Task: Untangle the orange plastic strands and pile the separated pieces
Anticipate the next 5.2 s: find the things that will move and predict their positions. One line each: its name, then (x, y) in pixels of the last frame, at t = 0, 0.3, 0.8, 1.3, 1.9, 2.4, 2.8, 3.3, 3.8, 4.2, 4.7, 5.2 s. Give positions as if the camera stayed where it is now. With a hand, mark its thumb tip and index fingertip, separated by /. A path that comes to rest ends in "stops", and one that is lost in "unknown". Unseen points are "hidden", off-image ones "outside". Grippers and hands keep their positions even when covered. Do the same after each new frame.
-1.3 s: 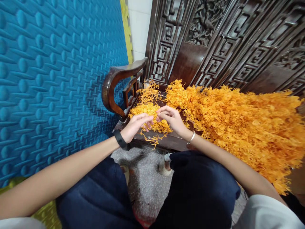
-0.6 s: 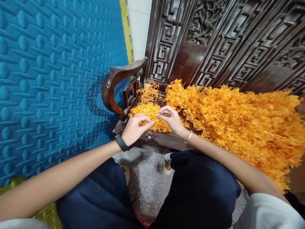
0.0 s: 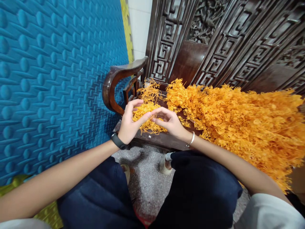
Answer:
tangled orange plastic strand: (149, 125) (149, 123) (148, 125) (141, 144) (149, 141) (123, 155) (144, 152) (147, 146) (146, 147) (145, 149) (148, 148) (146, 152)
left hand: (149, 114)/(144, 103) (147, 111)/(147, 102) (136, 101)/(141, 100) (159, 124)/(159, 120) (151, 116)/(150, 122) (151, 115)/(149, 122) (151, 121)/(148, 130) (148, 118)/(146, 125) (148, 120)/(148, 125) (151, 124)/(153, 125) (154, 126)/(152, 129) (154, 125)/(151, 130)
right hand: (153, 120)/(151, 116) (157, 115)/(154, 110) (161, 122)/(162, 117) (150, 123)/(153, 119) (151, 116)/(155, 109) (153, 112)/(162, 106) (179, 99)/(185, 99) (168, 114)/(167, 113) (169, 116)/(167, 113) (161, 115)/(158, 112) (155, 122)/(154, 115) (154, 120)/(158, 118)

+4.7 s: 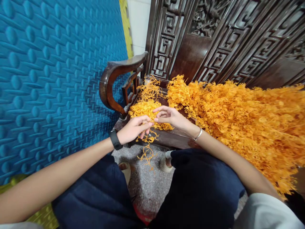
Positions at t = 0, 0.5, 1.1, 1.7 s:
tangled orange plastic strand: (148, 148) (145, 152) (143, 151) (132, 170)
left hand: (154, 125)/(152, 128) (154, 123)/(151, 129) (153, 119)/(149, 125) (146, 122)/(145, 130)
right hand: (155, 121)/(153, 113) (154, 118)/(158, 116) (156, 122)/(155, 116) (185, 100)/(192, 99)

